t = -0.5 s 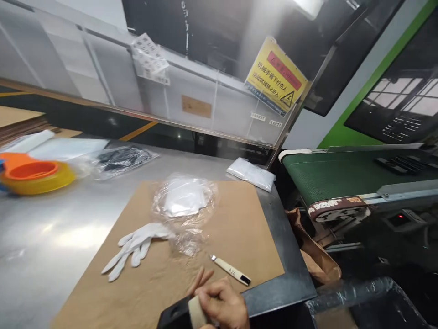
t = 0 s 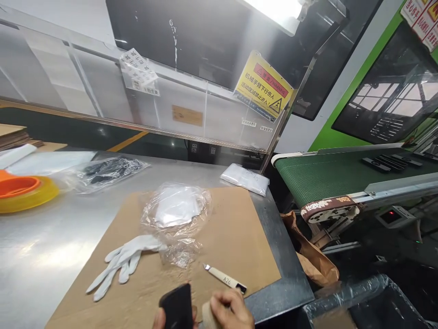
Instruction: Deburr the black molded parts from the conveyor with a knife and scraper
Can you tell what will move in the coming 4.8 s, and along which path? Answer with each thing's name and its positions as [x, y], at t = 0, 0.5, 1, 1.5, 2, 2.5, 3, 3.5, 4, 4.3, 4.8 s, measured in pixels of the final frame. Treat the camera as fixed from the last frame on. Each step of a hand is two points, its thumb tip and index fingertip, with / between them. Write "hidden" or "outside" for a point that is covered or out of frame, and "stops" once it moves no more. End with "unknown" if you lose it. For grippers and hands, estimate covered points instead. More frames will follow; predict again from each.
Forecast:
black molded plastic case: hidden [183, 320] [184, 317] outside outside outside outside outside outside outside outside
cream-handled knife: [225, 279] [225, 279] [225, 279] [225, 279] [225, 279] [218, 273] [227, 280] outside outside outside outside
beige wedge-shaped scraper: outside outside outside outside [220, 284] [239, 255] stops

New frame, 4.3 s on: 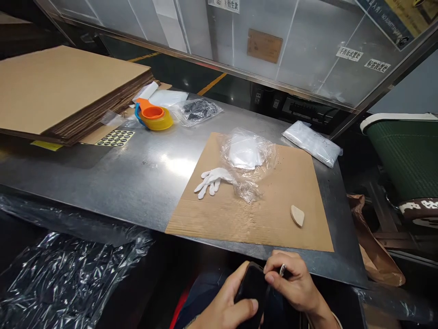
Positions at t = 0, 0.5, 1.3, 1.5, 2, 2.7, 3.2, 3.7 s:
black molded plastic case: [251, 294] [234, 248] [229, 241] [228, 242] [227, 243] [224, 243] [211, 245] [208, 246]
cream-handled knife: [276, 271] [277, 289] [251, 304] [251, 305] [250, 306] [248, 306] [245, 290] [242, 291]
left hand: [264, 303]/[262, 288] [225, 221]/[245, 230] [210, 217]/[228, 205] [209, 219]/[227, 205] [207, 221]/[227, 208] [201, 227]/[219, 209] [179, 235]/[198, 209] [172, 242]/[188, 212]
right hand: [266, 278]/[265, 282] [270, 266]/[260, 274] [241, 287]/[245, 322] [240, 288]/[243, 324] [240, 289]/[243, 324] [237, 287]/[238, 323] [249, 291]/[245, 283] [250, 291]/[244, 280]

